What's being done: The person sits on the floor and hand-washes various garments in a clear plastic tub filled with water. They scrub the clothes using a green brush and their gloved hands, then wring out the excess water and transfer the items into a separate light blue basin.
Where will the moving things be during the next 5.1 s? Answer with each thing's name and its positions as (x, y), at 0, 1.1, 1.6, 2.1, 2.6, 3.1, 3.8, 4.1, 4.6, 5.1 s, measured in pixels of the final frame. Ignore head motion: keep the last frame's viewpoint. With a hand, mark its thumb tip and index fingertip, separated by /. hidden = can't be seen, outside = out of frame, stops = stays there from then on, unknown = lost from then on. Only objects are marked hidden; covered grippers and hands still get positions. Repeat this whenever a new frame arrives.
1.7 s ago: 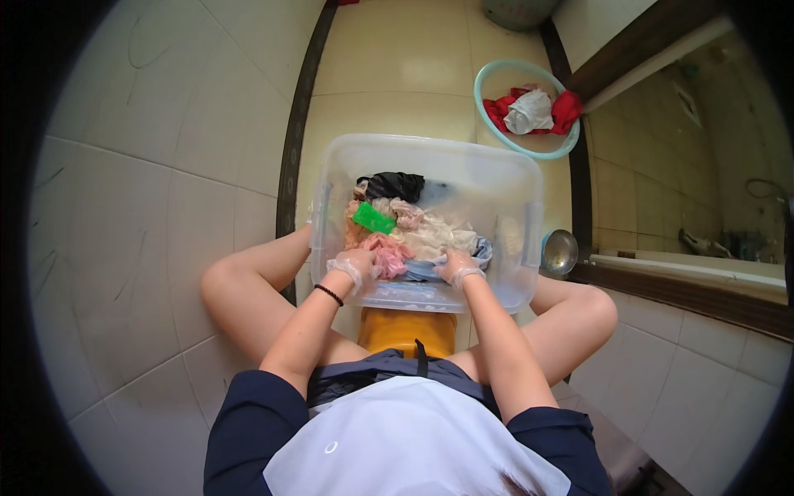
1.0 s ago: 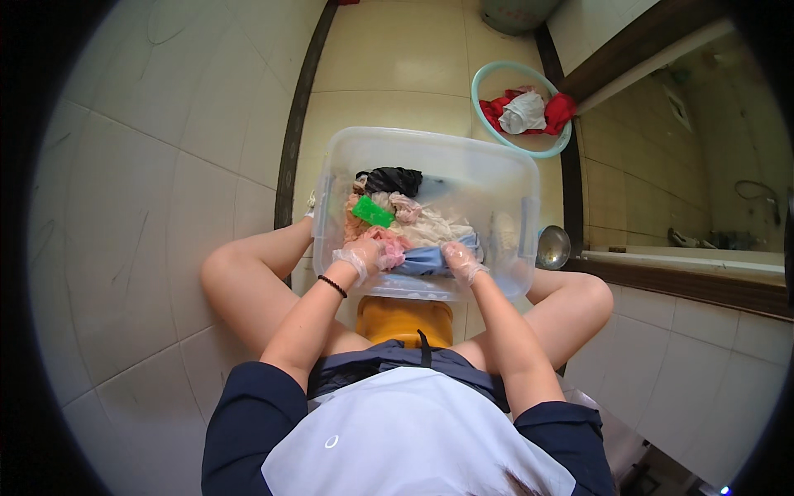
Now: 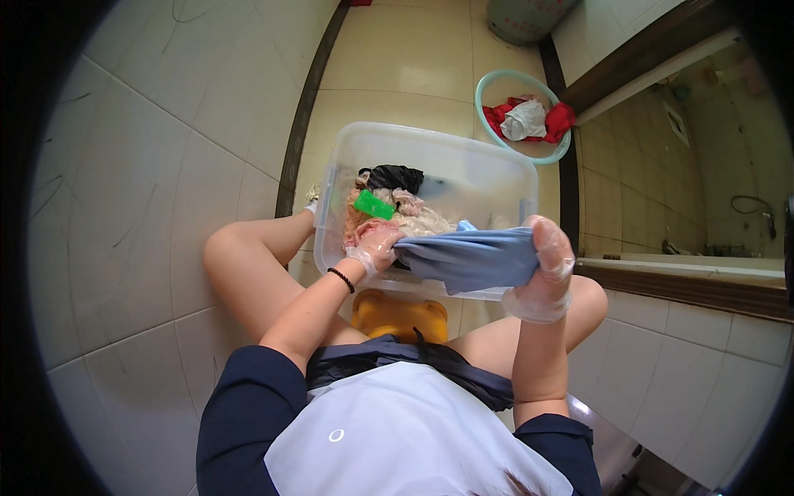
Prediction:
light blue and navy shirt: (471, 258) (473, 224) (465, 224) (446, 232) (434, 228) (423, 230) (415, 234) (415, 227) (431, 241) (457, 237)
left hand: (397, 247)/(406, 239) (422, 209)/(437, 206) (469, 261)/(462, 247) (413, 218)/(433, 215) (410, 218)/(425, 217) (395, 217)/(411, 214) (357, 210)/(379, 207) (362, 210)/(389, 208) (405, 230)/(410, 232) (451, 222)/(434, 193)
right hand: (544, 221)/(524, 236) (549, 188)/(537, 192) (521, 183)/(512, 189) (507, 182)/(497, 185) (426, 258)/(429, 245) (426, 264)/(424, 244) (451, 231)/(438, 239) (414, 250)/(422, 237) (457, 203)/(457, 206) (472, 194)/(469, 198)

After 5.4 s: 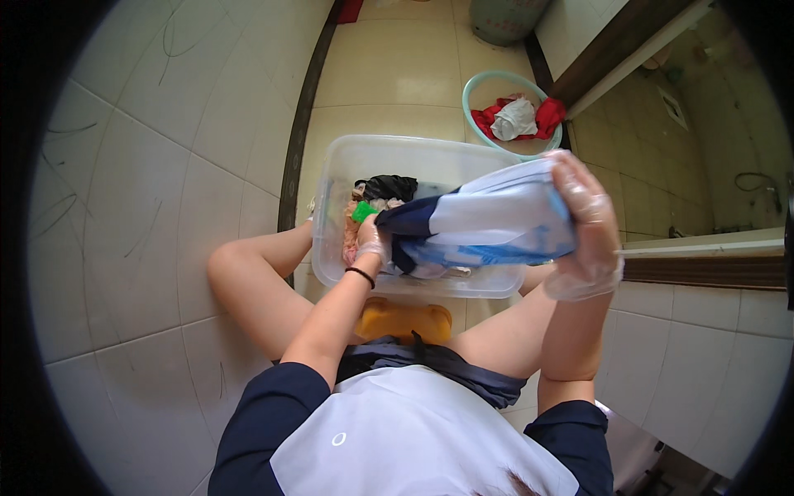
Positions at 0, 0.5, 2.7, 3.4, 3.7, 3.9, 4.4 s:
light blue and navy shirt: (478, 223) (426, 242) (428, 216) (446, 229) (438, 228) (437, 223) (447, 234)
left hand: (388, 216)/(389, 218) (428, 207)/(448, 225) (472, 242)/(467, 230) (395, 191)/(438, 217) (391, 171)/(417, 185) (368, 164)/(374, 173) (434, 221)/(435, 205)
right hand: (552, 159)/(537, 158) (474, 235)/(474, 226) (462, 211)/(456, 200) (406, 236)/(419, 219) (417, 246)/(420, 226) (449, 248)/(444, 227) (419, 238)/(410, 218)

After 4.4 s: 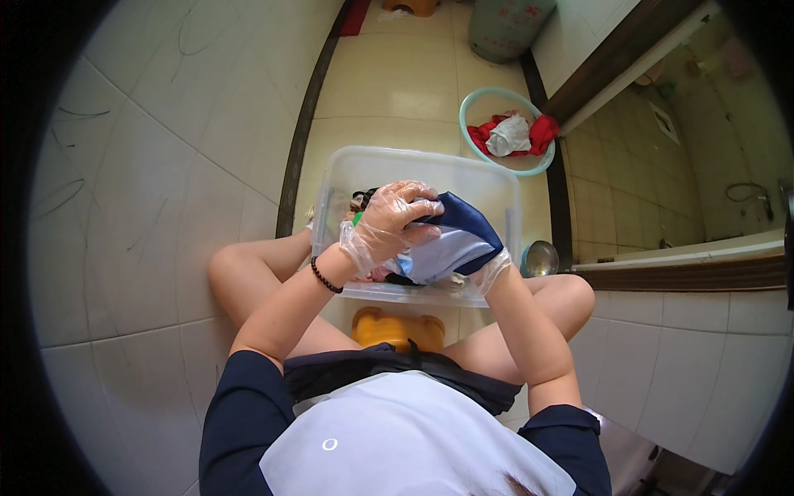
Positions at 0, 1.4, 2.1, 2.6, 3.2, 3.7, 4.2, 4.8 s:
light blue and navy shirt: (447, 242) (429, 245) (454, 241) (411, 246) (404, 249) (397, 254) (394, 250) (406, 214)
left hand: (433, 230)/(435, 215) (423, 228)/(420, 223) (424, 313)/(419, 308) (361, 221)/(348, 220) (371, 244)/(363, 240) (373, 260)/(362, 253) (354, 244)/(346, 243) (324, 204)/(295, 211)
right hand: (421, 244)/(412, 225) (462, 235)/(458, 233) (486, 200)/(492, 197) (463, 271)/(459, 247) (432, 246)/(427, 232) (406, 275)/(390, 243) (415, 245)/(404, 237) (498, 164)/(505, 154)

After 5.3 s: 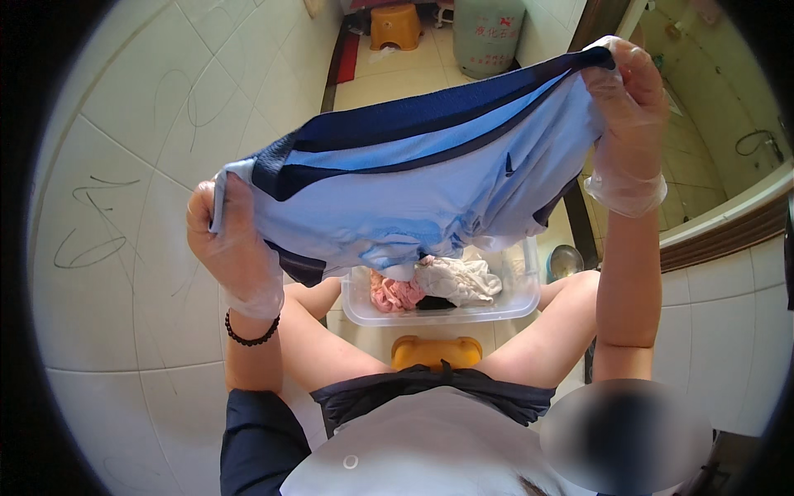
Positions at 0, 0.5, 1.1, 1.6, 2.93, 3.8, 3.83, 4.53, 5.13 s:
light blue and navy shirt: (416, 186) (419, 192) (418, 207) (433, 278) (441, 280) (440, 274) (429, 288) (420, 287) (432, 272)
green soap bar: (385, 255) (385, 255) (385, 255) (385, 255) (388, 298) (409, 292) (418, 291) (416, 206) (393, 300)
left hand: (232, 174)/(238, 199) (245, 158)/(245, 199) (265, 174)/(256, 214) (385, 280)/(388, 284) (360, 304)/(378, 313) (346, 294)/(364, 301) (343, 295)/(361, 302) (357, 299)/(364, 319) (340, 297)/(353, 303)
right hand: (584, 71)/(593, 48) (572, 94)/(581, 71) (586, 133)/(594, 113) (466, 246)/(468, 241) (383, 318)/(383, 311) (403, 309)/(400, 299) (414, 306)/(411, 296) (396, 219)/(412, 191) (387, 313)/(387, 301)

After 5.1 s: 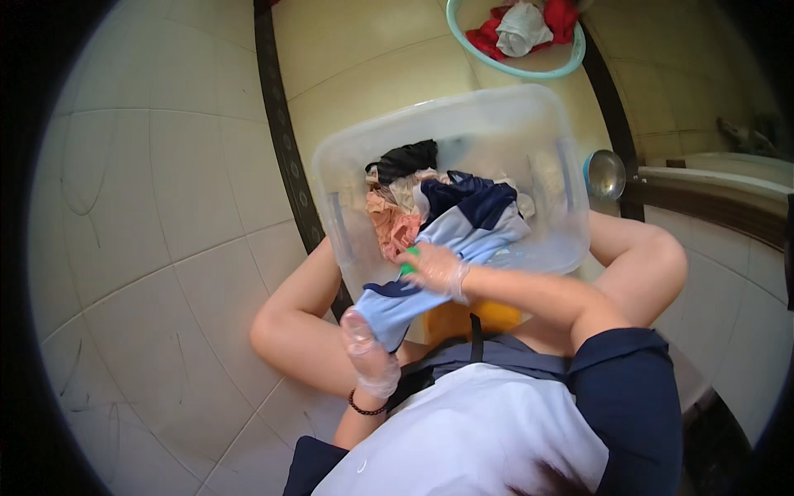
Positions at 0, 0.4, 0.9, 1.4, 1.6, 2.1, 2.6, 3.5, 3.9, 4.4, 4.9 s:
light blue and navy shirt: (453, 242) (429, 244) (436, 257) (456, 240) (479, 237) (475, 232) (475, 246) (482, 258) (487, 259) (501, 247) (497, 245)
green soap bar: (409, 260) (450, 189) (391, 227) (404, 234) stops
left hand: (347, 314)/(365, 303) (383, 303)/(394, 308) (394, 299)/(394, 304) (410, 233)/(446, 213) (450, 233)/(467, 236) (410, 222)/(415, 250) (436, 253)/(441, 253) (450, 233)/(475, 235) (457, 257)/(462, 245) (457, 256)/(467, 245) (430, 262)/(445, 274)
right hand: (406, 281)/(403, 261) (439, 193)/(452, 178) (428, 249)/(401, 245) (461, 214)/(459, 187) (444, 290)/(434, 288) (466, 251)/(461, 253) (496, 242)/(488, 223) (476, 216)/(466, 219) (497, 251)/(499, 224) (460, 305)/(461, 297) (444, 280)/(456, 289)

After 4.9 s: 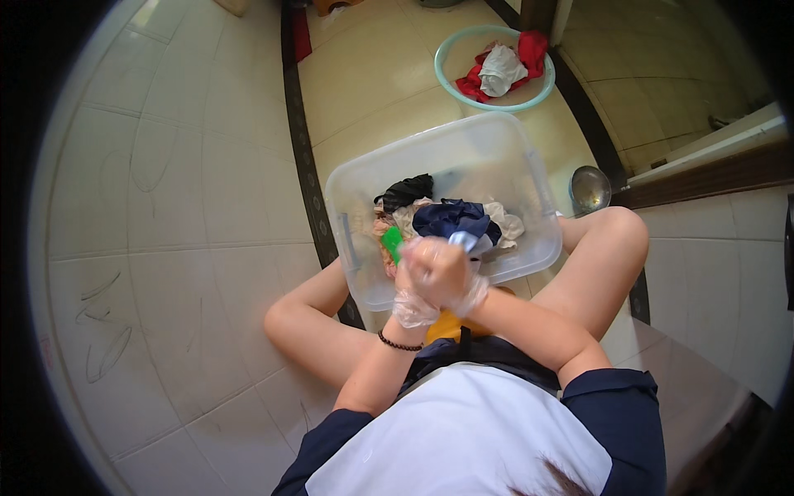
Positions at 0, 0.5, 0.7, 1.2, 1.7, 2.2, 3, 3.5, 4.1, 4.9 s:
light blue and navy shirt: (455, 228) (435, 245) (411, 229) (411, 234) (404, 208) (433, 222) (413, 222) (401, 232) (397, 259) (406, 260)
green soap bar: (392, 243) (392, 243) (392, 243) (392, 243) (392, 243) (392, 243) (392, 243) (392, 243) (407, 247) (415, 264)
left hand: (405, 248)/(418, 258) (457, 261)/(447, 246) (401, 222)/(418, 235) (376, 215)/(395, 214) (359, 196)/(396, 185) (422, 219)/(433, 214) (406, 218)/(425, 212) (388, 233)/(395, 218) (389, 273)/(389, 274) (375, 272)/(386, 269)
right hand: (405, 249)/(419, 260) (460, 223)/(419, 188) (426, 284)/(407, 215) (401, 263)/(411, 237) (432, 216)/(436, 209) (466, 228)/(459, 182) (408, 232)/(422, 220) (422, 209)/(428, 210) (411, 237)/(421, 230) (411, 272)/(404, 248)

